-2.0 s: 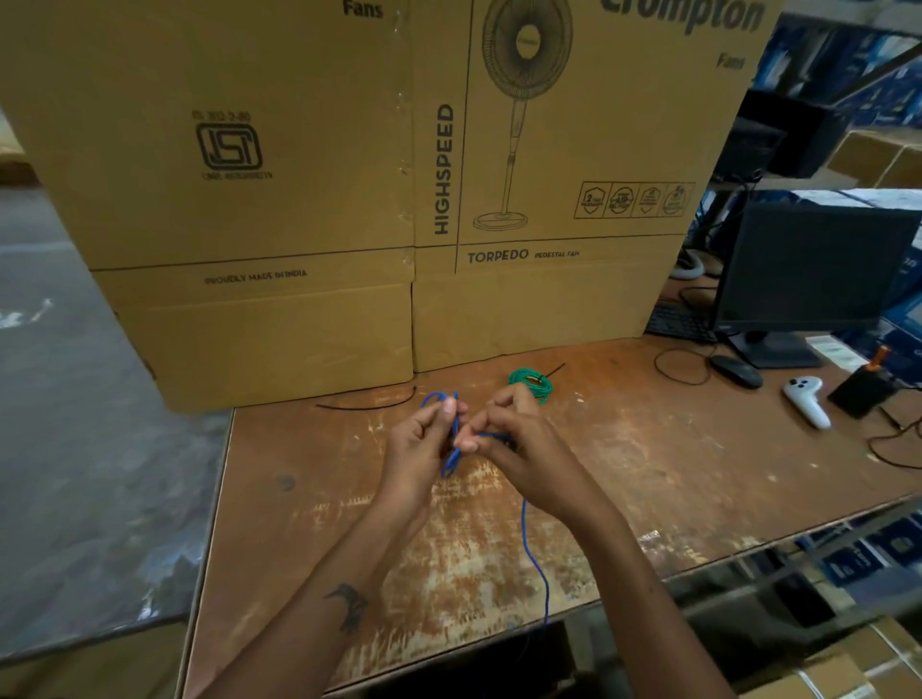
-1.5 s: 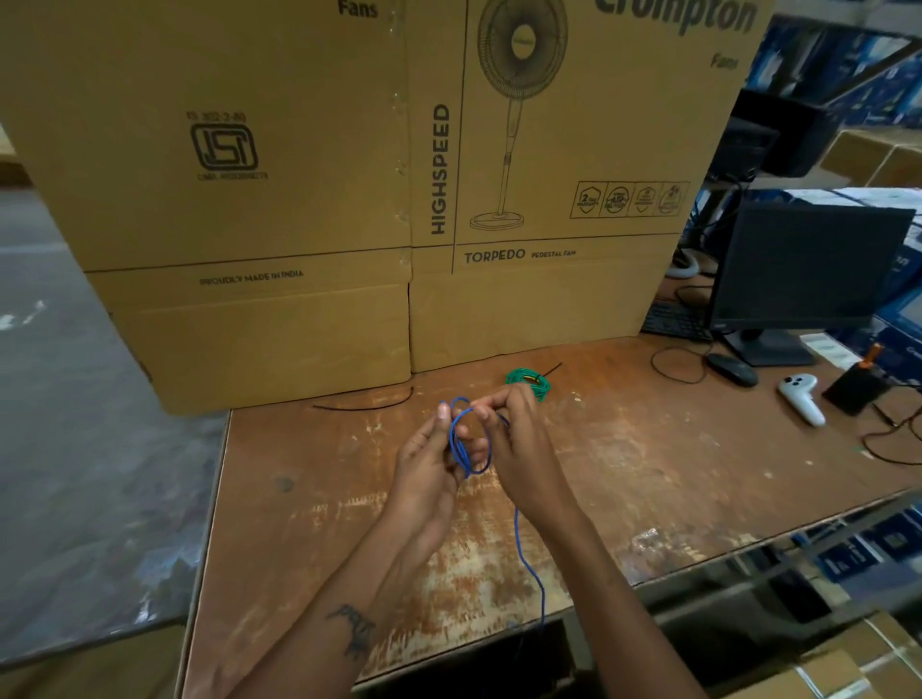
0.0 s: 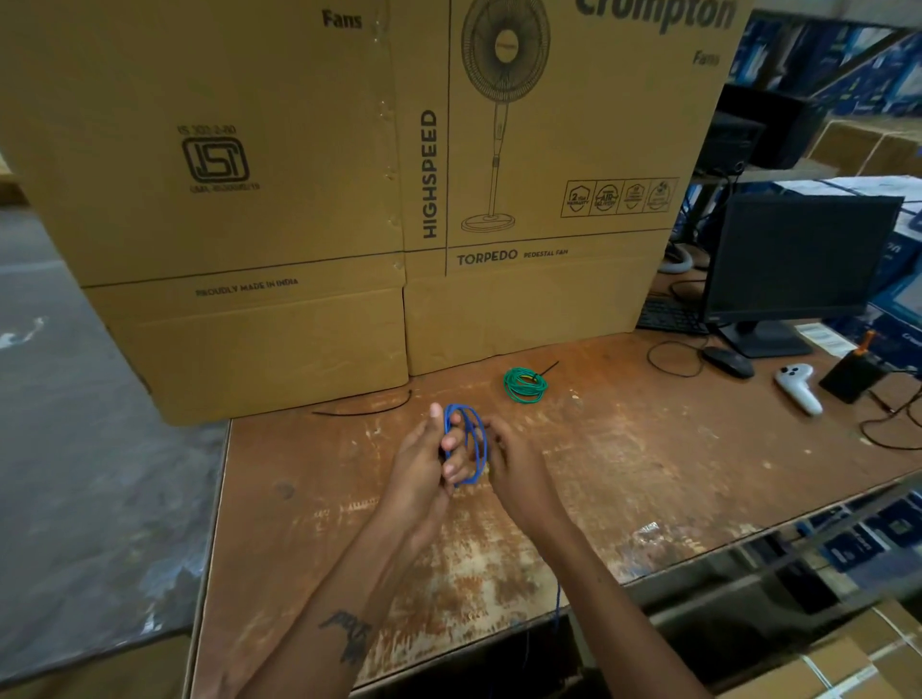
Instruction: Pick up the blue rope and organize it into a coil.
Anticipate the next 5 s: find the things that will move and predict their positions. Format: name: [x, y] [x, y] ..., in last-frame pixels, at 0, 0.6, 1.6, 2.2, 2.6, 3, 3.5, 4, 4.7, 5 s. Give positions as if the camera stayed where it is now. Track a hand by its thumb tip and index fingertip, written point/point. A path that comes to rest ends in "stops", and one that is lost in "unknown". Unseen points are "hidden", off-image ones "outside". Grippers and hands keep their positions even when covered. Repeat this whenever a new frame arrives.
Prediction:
blue rope: [464, 440] [461, 414] [431, 385] [480, 413] [447, 385] [482, 406] [469, 395] [456, 389] [462, 376] [441, 356]
left hand: [439, 404]/[462, 423] [460, 401]/[471, 427] [432, 386]/[453, 400] [465, 383]/[492, 415] [443, 384]/[468, 397] [474, 404]/[487, 432] [450, 374]/[488, 398] [448, 391]/[460, 415] [443, 366]/[474, 393] [432, 366]/[459, 355]
right hand: [486, 435]/[466, 432] [497, 419]/[491, 436] [463, 465]/[454, 475] [486, 408]/[475, 410] [454, 490]/[437, 485] [520, 399]/[520, 414] [480, 424]/[464, 431] [486, 420]/[482, 436] [473, 443]/[451, 447] [446, 504]/[426, 509]

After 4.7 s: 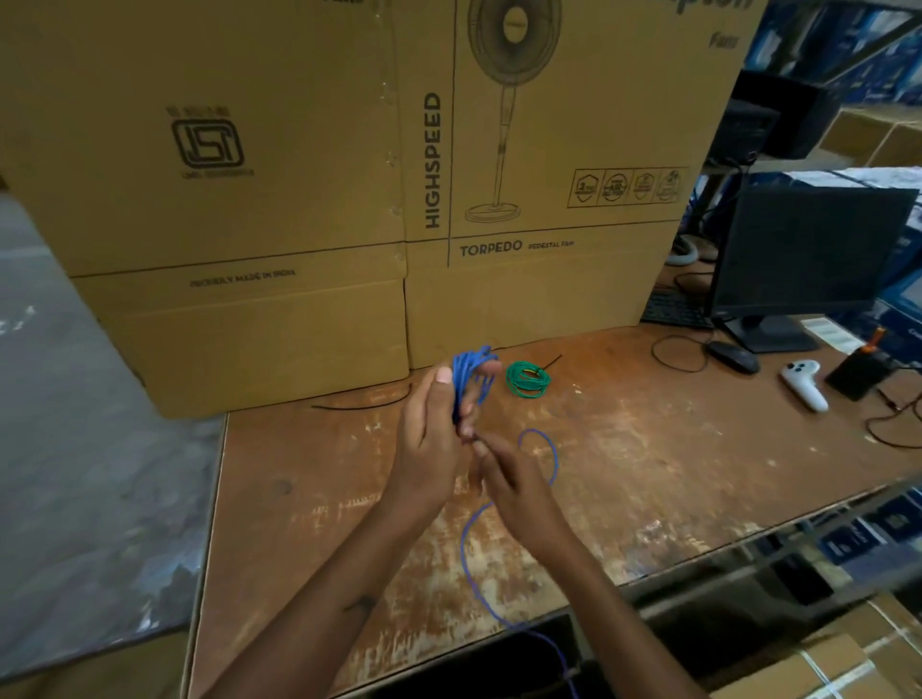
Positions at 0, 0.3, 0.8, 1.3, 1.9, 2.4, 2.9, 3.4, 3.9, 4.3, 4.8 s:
blue rope: [467, 375] [445, 354] [491, 417] [452, 346] [515, 448] [486, 399] [501, 429] [515, 420] [482, 387] [518, 438] [496, 413]
left hand: [448, 366]/[479, 394] [435, 364]/[463, 352] [470, 411]/[512, 425] [449, 362]/[474, 351] [500, 449]/[519, 479] [475, 404]/[502, 428] [498, 436]/[497, 465] [500, 411]/[532, 447] [486, 394]/[487, 421] [505, 427]/[543, 452] [466, 381]/[492, 439]
right hand: [477, 444]/[455, 448] [451, 511]/[430, 515] [542, 320]/[530, 321] [450, 508]/[438, 519] [586, 329]/[580, 336] [489, 475]/[467, 466] [540, 431]/[553, 434] [520, 401]/[507, 401] [492, 500]/[480, 514] [547, 408]/[533, 404] [507, 459]/[488, 474]

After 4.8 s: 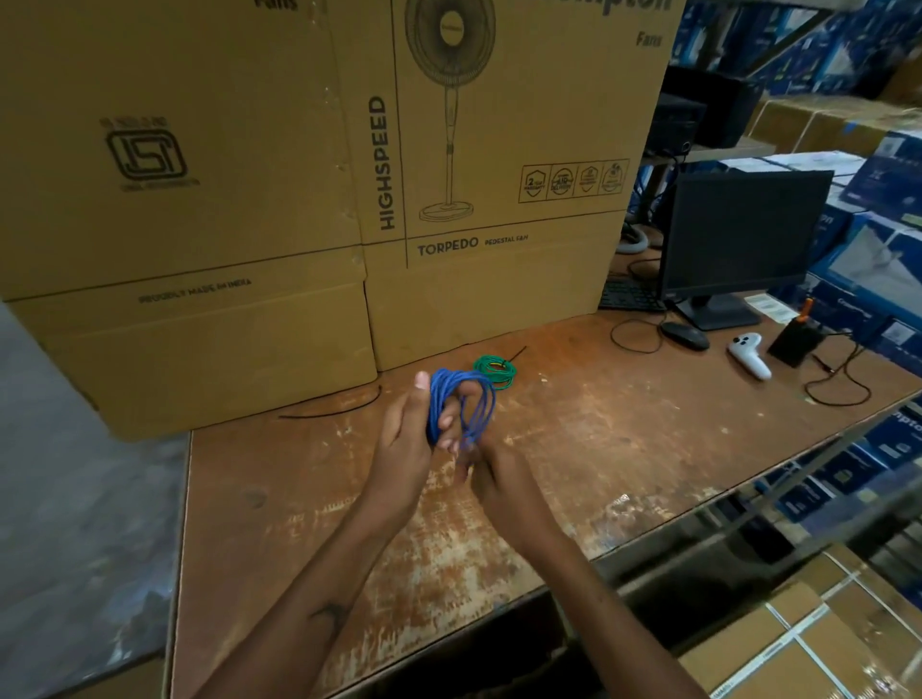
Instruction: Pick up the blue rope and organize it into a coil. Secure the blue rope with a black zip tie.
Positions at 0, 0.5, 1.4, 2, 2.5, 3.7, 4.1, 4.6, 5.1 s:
blue rope: [460, 402] [477, 421] [484, 430] [470, 416] [444, 401] [329, 424] [336, 421] [369, 409] [384, 418]
black zip tie: [336, 412] [336, 412] [336, 412] [336, 412] [336, 412] [339, 415] [394, 362] [388, 361] [383, 373]
left hand: [426, 372]/[457, 427] [472, 419]/[485, 449] [480, 433]/[486, 438] [461, 409]/[460, 411] [430, 366]/[453, 398] [309, 392]/[324, 430] [308, 390]/[331, 417] [341, 384]/[362, 406] [362, 389]/[382, 412]
right hand: [474, 446]/[457, 462] [463, 466]/[478, 455] [466, 423]/[453, 401] [466, 385]/[457, 381] [440, 364]/[438, 361] [369, 412]/[356, 408] [385, 387]/[381, 387] [388, 391]/[385, 391] [397, 405]/[395, 402]

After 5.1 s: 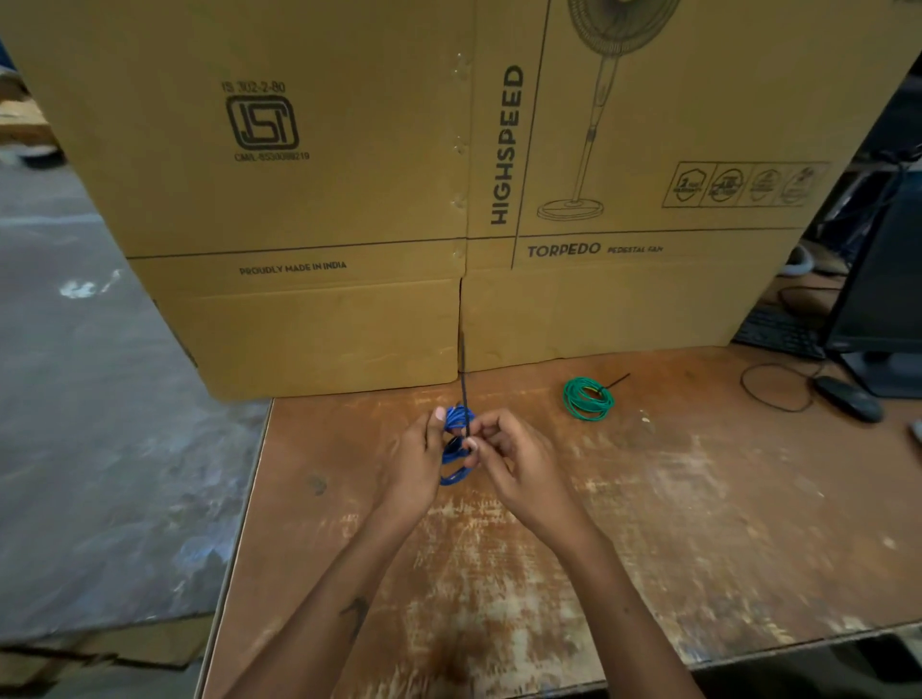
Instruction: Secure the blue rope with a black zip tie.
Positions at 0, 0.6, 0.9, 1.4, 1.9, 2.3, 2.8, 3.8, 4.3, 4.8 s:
blue rope: [457, 442] [470, 457] [473, 465] [485, 478] [498, 493] [504, 502] [509, 508] [526, 501] [518, 480] [528, 464]
black zip tie: [464, 396] [482, 433] [468, 448] [490, 496] [504, 535] [503, 552] [512, 549] [558, 442] [540, 504] [544, 492]
left hand: [439, 407]/[455, 434] [453, 420]/[472, 405] [452, 421]/[444, 419] [476, 434]/[485, 450] [492, 456]/[507, 464] [498, 465]/[507, 470] [515, 470]/[522, 478] [526, 447]/[527, 457] [525, 430]/[537, 420] [532, 420]/[549, 410]
right hand: [474, 438]/[472, 435] [479, 433]/[468, 431] [476, 431]/[466, 429] [489, 457]/[486, 443] [506, 469]/[503, 459] [511, 474]/[504, 464] [520, 486]/[515, 480] [574, 411]/[564, 409] [541, 452]/[536, 445] [550, 433]/[543, 440]

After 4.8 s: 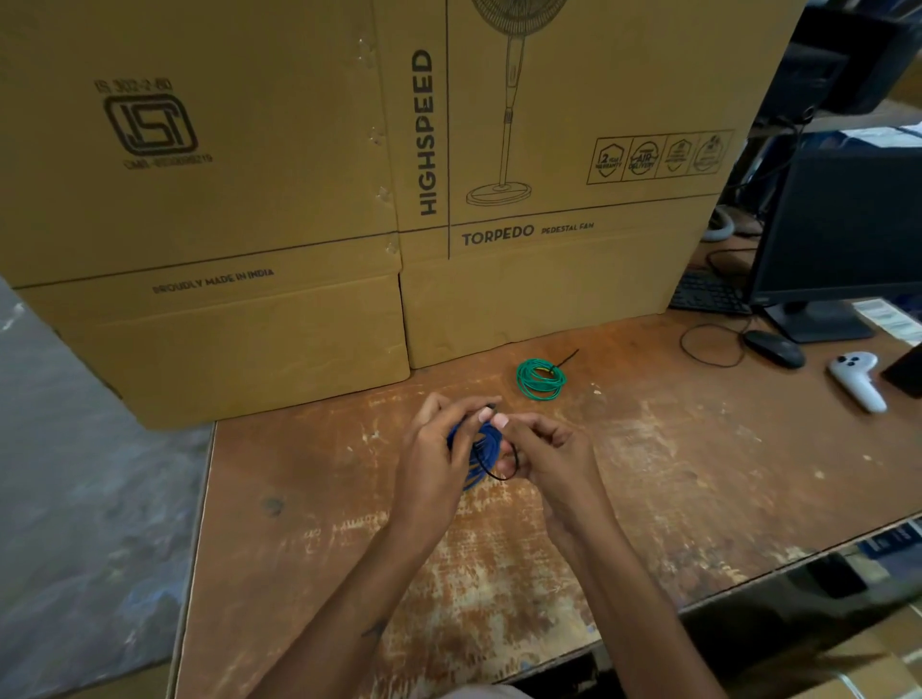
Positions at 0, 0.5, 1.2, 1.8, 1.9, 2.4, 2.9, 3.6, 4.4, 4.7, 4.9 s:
blue rope: [480, 453] [476, 458] [468, 463] [466, 463] [466, 463] [468, 468] [470, 471] [472, 466] stops
black zip tie: [498, 477] [504, 476] [505, 476] [503, 479] [504, 481] [508, 485] [508, 489] [496, 493] [497, 496] stops
left hand: [479, 408]/[495, 395] [488, 411]/[499, 402] [484, 415]/[494, 407] [485, 416]/[497, 411] [486, 418]/[499, 412] [489, 422]/[502, 415] [489, 425]/[505, 417] [484, 418]/[491, 412] [484, 430]/[493, 416] stops
right hand: [499, 418]/[493, 426] [502, 424]/[495, 425] [496, 425]/[492, 432] [498, 429]/[500, 440] [499, 430]/[500, 441] [501, 434]/[506, 445] [501, 434]/[502, 447] [504, 427]/[496, 431] [510, 433]/[496, 440] [509, 436]/[498, 448] [509, 437]/[498, 449]

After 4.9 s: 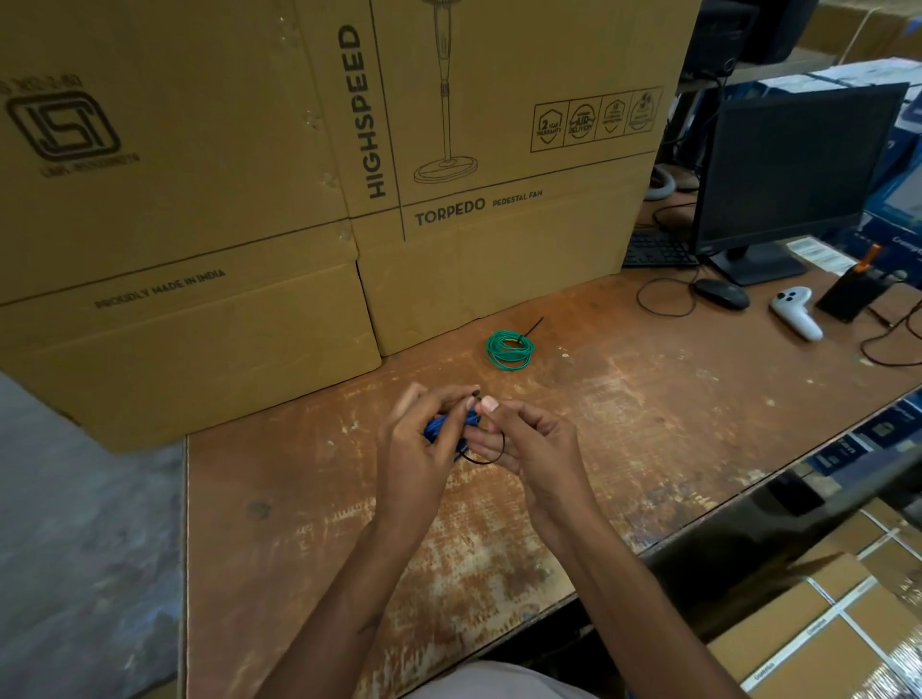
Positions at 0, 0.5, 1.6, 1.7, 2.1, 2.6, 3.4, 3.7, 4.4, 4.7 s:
blue rope: [451, 431] [451, 437] [455, 448] [456, 449] [453, 448] [460, 460] [472, 464] stops
black zip tie: [484, 463] [486, 470] [492, 483] [493, 484] [493, 480] [492, 480] [506, 477] stops
left hand: [464, 402]/[472, 387] [465, 409]/[472, 392] [469, 424]/[473, 406] [469, 424]/[475, 408] [470, 424]/[475, 407] [465, 419]/[476, 407] [475, 410]/[484, 407] [472, 411]/[484, 410] [476, 419]/[486, 413] [476, 419]/[484, 412]
right hand: [484, 401]/[476, 414] [484, 405]/[481, 424] [485, 418]/[483, 437] [486, 420]/[485, 439] [486, 416]/[488, 440] [484, 414]/[485, 438] [497, 416]/[486, 426] [495, 419]/[486, 426] [497, 426]/[489, 434] [496, 424]/[502, 442]

